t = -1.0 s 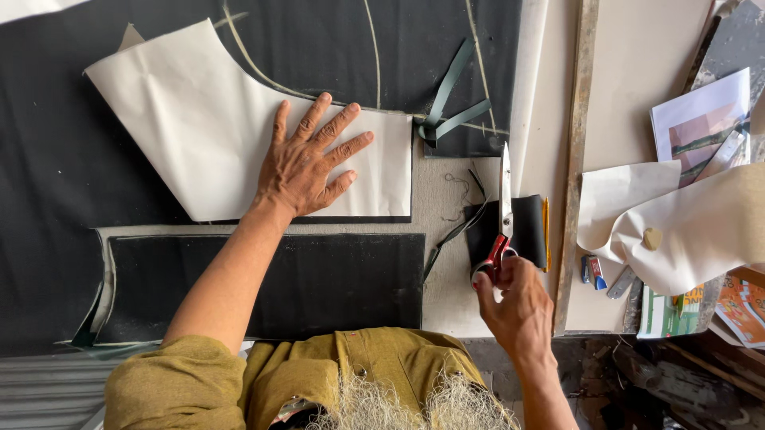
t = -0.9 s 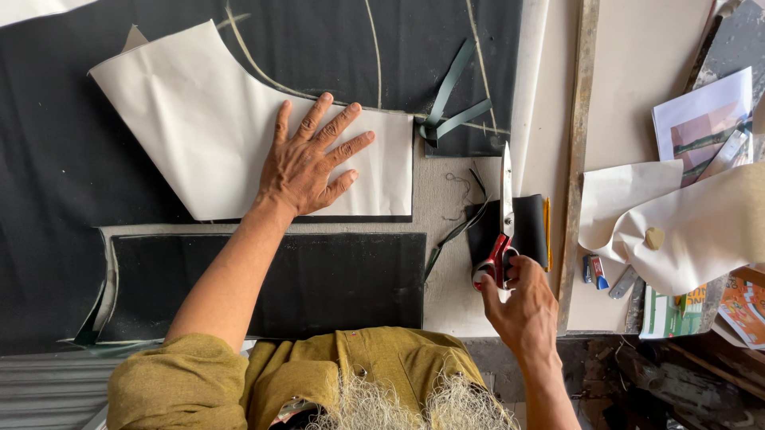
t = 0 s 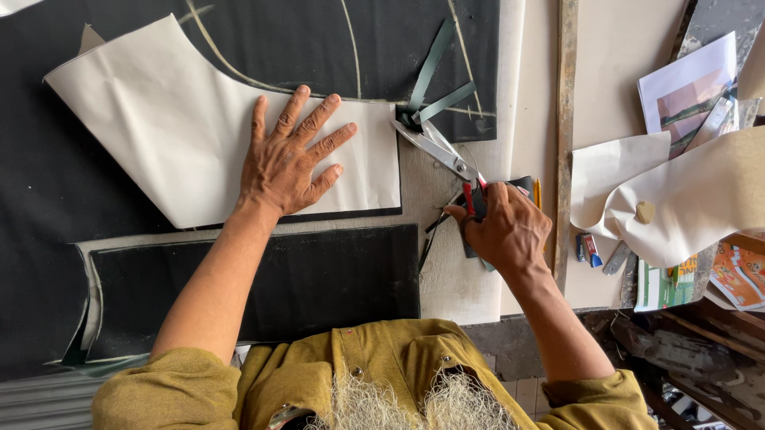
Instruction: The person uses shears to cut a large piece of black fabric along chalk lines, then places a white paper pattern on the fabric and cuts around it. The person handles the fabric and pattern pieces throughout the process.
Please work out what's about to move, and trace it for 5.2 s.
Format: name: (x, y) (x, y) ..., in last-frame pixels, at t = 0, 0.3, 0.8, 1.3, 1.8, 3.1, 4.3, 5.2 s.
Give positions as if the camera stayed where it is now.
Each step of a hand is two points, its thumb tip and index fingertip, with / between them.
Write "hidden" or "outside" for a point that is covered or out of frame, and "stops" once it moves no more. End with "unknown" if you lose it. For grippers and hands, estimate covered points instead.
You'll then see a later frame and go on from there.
red-handled shears: (460, 167) (464, 162) (468, 202) (464, 141) (489, 120) (433, 113) (508, 113) (490, 107)
dark green fabric strips: (426, 91) (437, 90) (442, 85) (442, 85) (442, 85) (442, 85) (460, 89) (432, 91)
left hand: (341, 167)/(355, 127) (343, 168)/(355, 129) (349, 173)/(356, 126) (347, 176)/(350, 128) (350, 175)/(349, 126) (355, 176)/(327, 140) (347, 167)/(324, 135) (263, 154)/(242, 94)
right hand: (446, 211)/(491, 210) (452, 204)/(488, 211) (501, 230)/(508, 252) (496, 159)/(502, 179) (523, 140)/(533, 143) (449, 147)/(479, 135) (496, 162)/(515, 158) (318, 166)/(316, 124)

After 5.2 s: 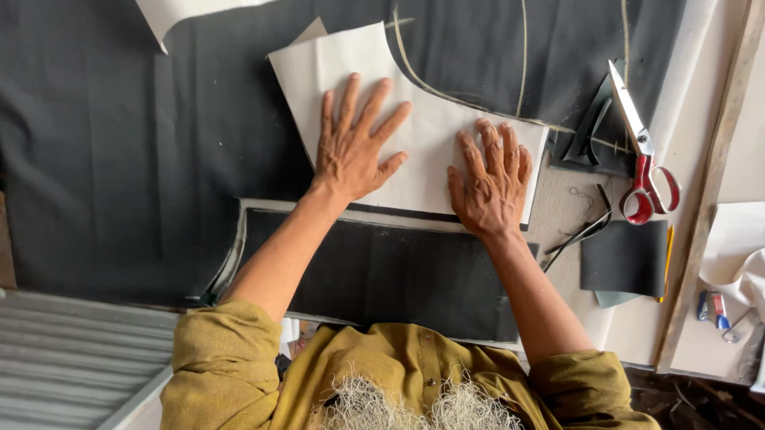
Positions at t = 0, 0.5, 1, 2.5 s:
red-handled shears: (642, 143) (642, 143) (642, 143) (615, 154)
left hand: (408, 153)/(408, 97) (399, 148)/(395, 93) (442, 142)/(389, 85) (438, 142)/(386, 87)
right hand: (454, 172)/(463, 134) (454, 171)/(463, 128) (444, 165)/(456, 115) (683, 141)/(676, 187)

